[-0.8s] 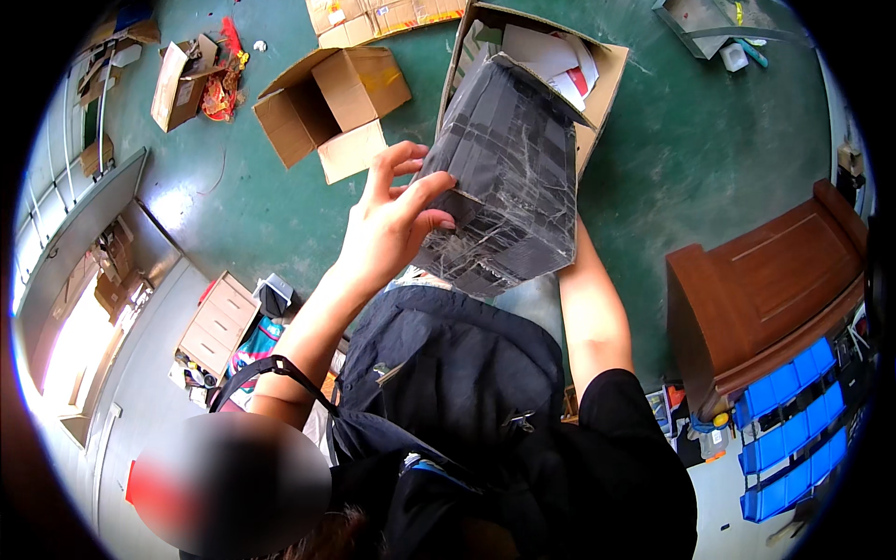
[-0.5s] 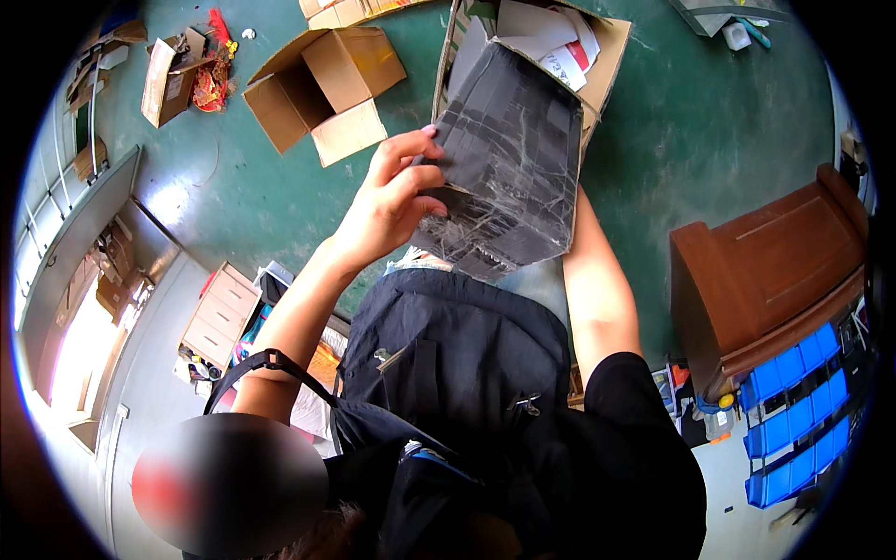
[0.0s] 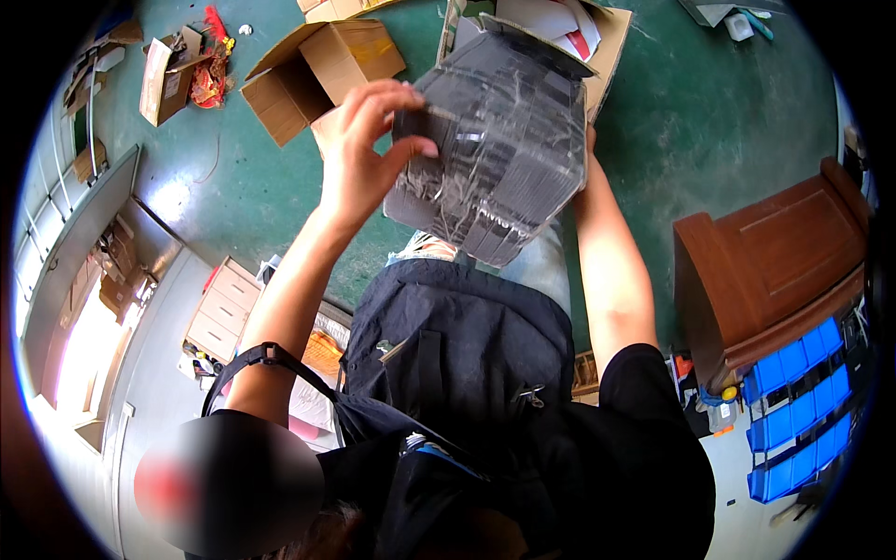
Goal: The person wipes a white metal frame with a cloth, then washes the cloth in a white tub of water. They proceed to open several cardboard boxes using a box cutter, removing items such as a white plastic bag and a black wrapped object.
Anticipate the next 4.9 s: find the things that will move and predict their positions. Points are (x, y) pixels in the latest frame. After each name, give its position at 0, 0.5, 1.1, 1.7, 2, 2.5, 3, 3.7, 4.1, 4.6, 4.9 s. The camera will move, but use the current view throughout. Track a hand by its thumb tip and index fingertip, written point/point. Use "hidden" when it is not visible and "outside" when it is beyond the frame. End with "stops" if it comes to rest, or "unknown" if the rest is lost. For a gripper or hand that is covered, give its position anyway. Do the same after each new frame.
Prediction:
black taped cardboard box: (490, 143) (480, 136) (509, 133) (490, 122) (486, 122) (468, 105) (493, 113) (482, 110) (469, 90) (457, 90) (494, 140)
white box cutter: hidden hidden hidden (520, 146) (508, 149) (633, 165) (585, 125) (541, 109) (522, 74) (514, 42) (520, 23)
left hand: (430, 143)/(415, 100) (412, 150)/(367, 101) (464, 182)/(441, 158) (467, 169)/(459, 157) (465, 172)/(457, 162) (434, 143)/(427, 138) (467, 179)/(478, 174) (448, 184)/(465, 169) (453, 147)/(455, 130) (434, 125)/(449, 123) (453, 110)/(443, 105)
right hand: (554, 82)/(535, 97) (543, 96)/(525, 109) (554, 140)/(539, 153) (545, 150)/(542, 131) (526, 152)/(536, 138) (642, 160)/(650, 153) (532, 177)/(575, 113) (515, 167)/(562, 103) (497, 122)/(548, 88) (488, 83)/(535, 55) (506, 47)/(531, 16)

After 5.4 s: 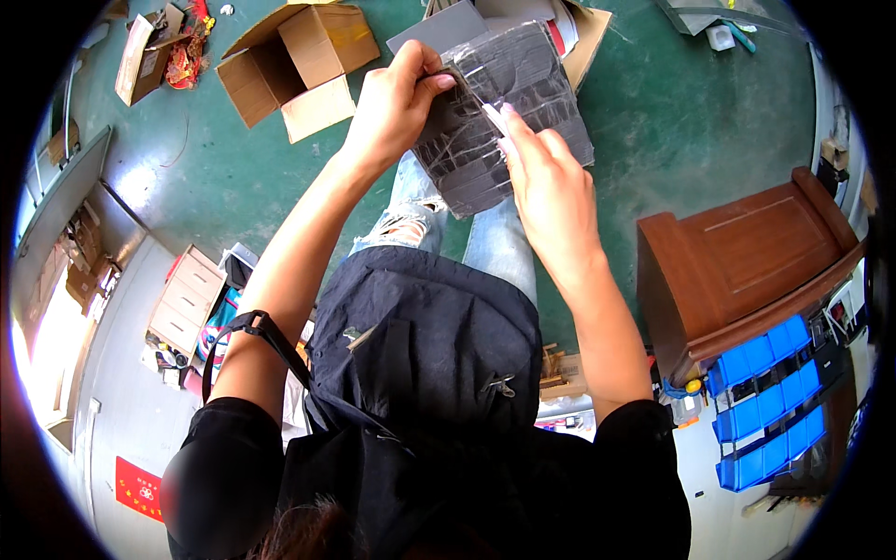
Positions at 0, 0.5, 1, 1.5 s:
black taped cardboard box: (493, 109) (477, 95) (485, 85) (496, 76)
white box cutter: (497, 120) (551, 235) (551, 160) (529, 181)
left hand: (442, 77)/(430, 71) (405, 69)/(394, 67) (393, 53)/(385, 52) (432, 61)/(420, 47)
right hand: (507, 150)/(510, 114) (558, 246)/(564, 219) (551, 179)/(545, 166) (521, 206)/(523, 199)

